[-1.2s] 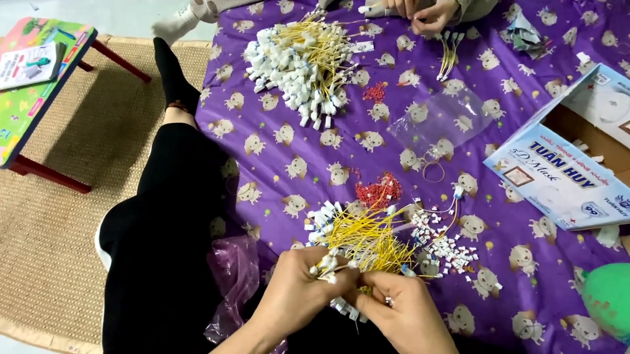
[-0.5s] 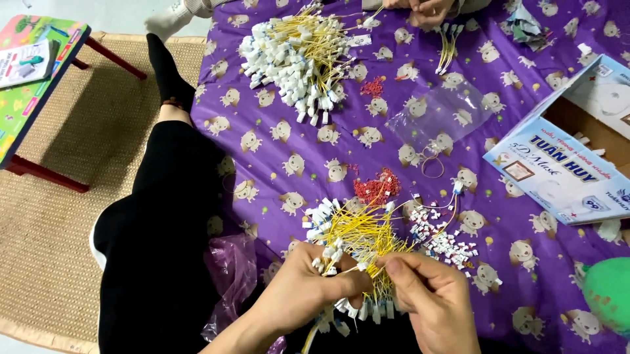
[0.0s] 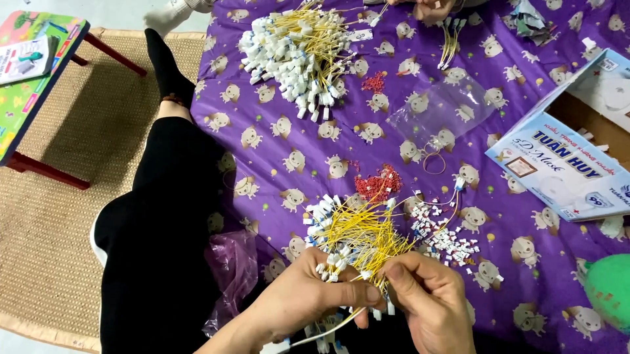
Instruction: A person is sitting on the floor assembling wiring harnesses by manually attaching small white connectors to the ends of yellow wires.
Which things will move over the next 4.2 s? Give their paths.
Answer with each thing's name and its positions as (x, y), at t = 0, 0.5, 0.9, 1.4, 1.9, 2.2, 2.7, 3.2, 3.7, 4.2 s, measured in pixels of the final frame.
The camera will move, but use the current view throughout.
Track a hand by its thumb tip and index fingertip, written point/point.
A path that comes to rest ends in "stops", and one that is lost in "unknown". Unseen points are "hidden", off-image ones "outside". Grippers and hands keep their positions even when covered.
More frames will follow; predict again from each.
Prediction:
bunch of yellow wires with white connectors: (339, 268) (340, 269) (334, 261) (324, 258) (323, 255) (325, 255) (326, 255) (324, 256) (328, 258) (331, 261)
small white connector: hidden hidden hidden hidden hidden (369, 265) (370, 270) (372, 274) stops
left hand: (372, 298)/(381, 288) (365, 291)/(359, 299) (358, 283)/(358, 289) (348, 282)/(338, 288) (345, 283)/(331, 283) (345, 285)/(335, 287) (348, 289)/(334, 288) (346, 289)/(336, 287) (350, 293)/(340, 291) (354, 289)/(348, 290)
right hand: (395, 270)/(381, 278) (380, 268)/(369, 281) (387, 255)/(367, 251) (382, 255)/(360, 256) (379, 259)/(362, 264) (375, 271)/(357, 254) (376, 274)/(361, 265) (374, 278)/(362, 272) (378, 276)/(365, 272) (379, 270)/(369, 272)

